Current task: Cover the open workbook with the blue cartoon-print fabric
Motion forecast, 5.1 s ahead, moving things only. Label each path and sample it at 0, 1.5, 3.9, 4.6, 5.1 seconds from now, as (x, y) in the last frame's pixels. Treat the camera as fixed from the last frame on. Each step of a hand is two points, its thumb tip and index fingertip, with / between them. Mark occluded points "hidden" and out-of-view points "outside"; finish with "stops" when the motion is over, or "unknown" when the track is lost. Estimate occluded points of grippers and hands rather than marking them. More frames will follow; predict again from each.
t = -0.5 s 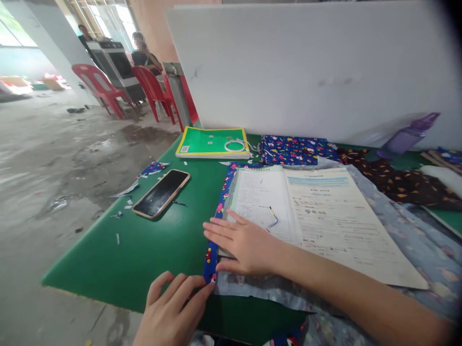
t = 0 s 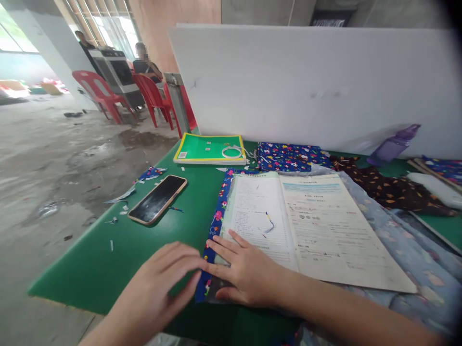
blue cartoon-print fabric with pale reverse side: (318, 288) (316, 292) (311, 287) (312, 294) (308, 289)
left hand: (198, 269)/(210, 262) (251, 194)/(237, 177) (248, 192)/(237, 177) (247, 193)/(237, 178) (247, 193)/(240, 179)
right hand: (217, 302)/(202, 266) (220, 316)/(200, 293) unknown

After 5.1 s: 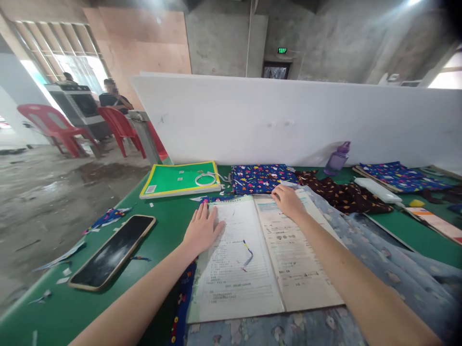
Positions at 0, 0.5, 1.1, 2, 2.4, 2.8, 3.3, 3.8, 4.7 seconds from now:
blue cartoon-print fabric with pale reverse side: (292, 328) (296, 333) (290, 325) (289, 315) (288, 315) (286, 322) stops
thin white tape roll: (206, 179) (206, 179) (206, 179) (206, 179) (206, 179) (206, 178) (211, 185) (219, 206) (214, 205)
left hand: (223, 222)/(216, 208) (221, 226)/(214, 211) (222, 221)/(213, 205) (225, 210)/(213, 196) (226, 199)/(215, 194) (207, 186)/(207, 178) (213, 193)/(215, 193) (225, 217)/(228, 216) (223, 218)/(224, 219)
right hand: (274, 194)/(272, 196) (274, 187)/(272, 188) (276, 182)/(272, 182) (272, 195)/(272, 195) (273, 194)/(272, 193) (264, 194)/(260, 187) (242, 207)/(236, 200) (236, 219)/(231, 209) (236, 224)/(229, 218)

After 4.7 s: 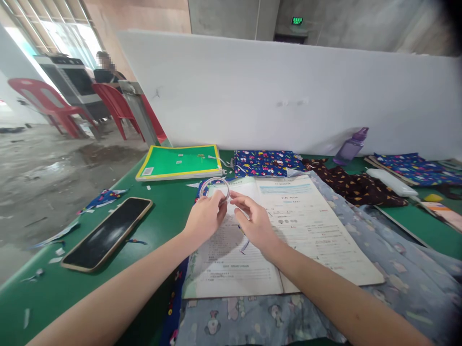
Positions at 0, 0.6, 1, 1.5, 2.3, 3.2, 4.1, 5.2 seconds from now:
thin white tape roll: (214, 190) (216, 193) (212, 192) (220, 195) (219, 201) (188, 187) (183, 189) (183, 189)
left hand: (224, 205)/(225, 206) (225, 207)/(224, 208) (224, 204)/(222, 205) (230, 209)/(230, 210) (231, 211)/(229, 216) (192, 194)/(196, 188) (201, 229)/(186, 238) (190, 225)/(185, 237)
right hand: (238, 211)/(230, 205) (237, 213)/(231, 209) (236, 213)/(228, 206) (236, 205)/(238, 204) (237, 210)/(235, 212) (229, 226)/(226, 229) (207, 227)/(208, 230) (195, 230)/(196, 233)

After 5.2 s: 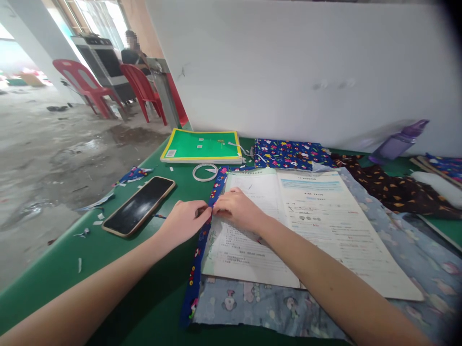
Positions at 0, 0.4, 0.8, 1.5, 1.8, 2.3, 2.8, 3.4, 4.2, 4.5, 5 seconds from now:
left hand: (211, 209)/(206, 219) (209, 208)/(199, 224) (213, 214)/(208, 220) (211, 211)/(209, 216) (214, 204)/(211, 211) (216, 208)/(213, 207) (214, 216)/(209, 215) (213, 215)/(210, 215) (214, 212)/(206, 217) (200, 207)/(202, 207) (201, 208)/(204, 210)
right hand: (215, 214)/(216, 217) (213, 212)/(214, 214) (213, 212)/(212, 209) (213, 211)/(213, 210) (215, 211)/(215, 214) (222, 218)/(224, 219) (221, 205)/(220, 207) (214, 211)/(215, 212) (214, 211)/(211, 205) (215, 207)/(210, 209) (216, 206)/(212, 210)

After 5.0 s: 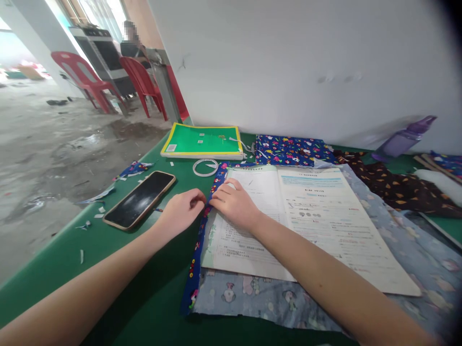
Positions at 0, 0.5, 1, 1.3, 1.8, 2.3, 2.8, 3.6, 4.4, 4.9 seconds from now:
left hand: (202, 202)/(205, 205) (202, 203)/(205, 206) (213, 209)/(206, 212) (211, 212)/(208, 212) (209, 211)/(209, 213) (209, 211)/(209, 211) (212, 208)/(206, 209) (208, 208)/(207, 212) stops
right hand: (217, 201)/(213, 204) (213, 206)/(212, 210) (218, 198)/(212, 197) (220, 206)/(220, 207) (213, 209)/(216, 212) (216, 209)/(215, 211) (215, 208)/(213, 209) stops

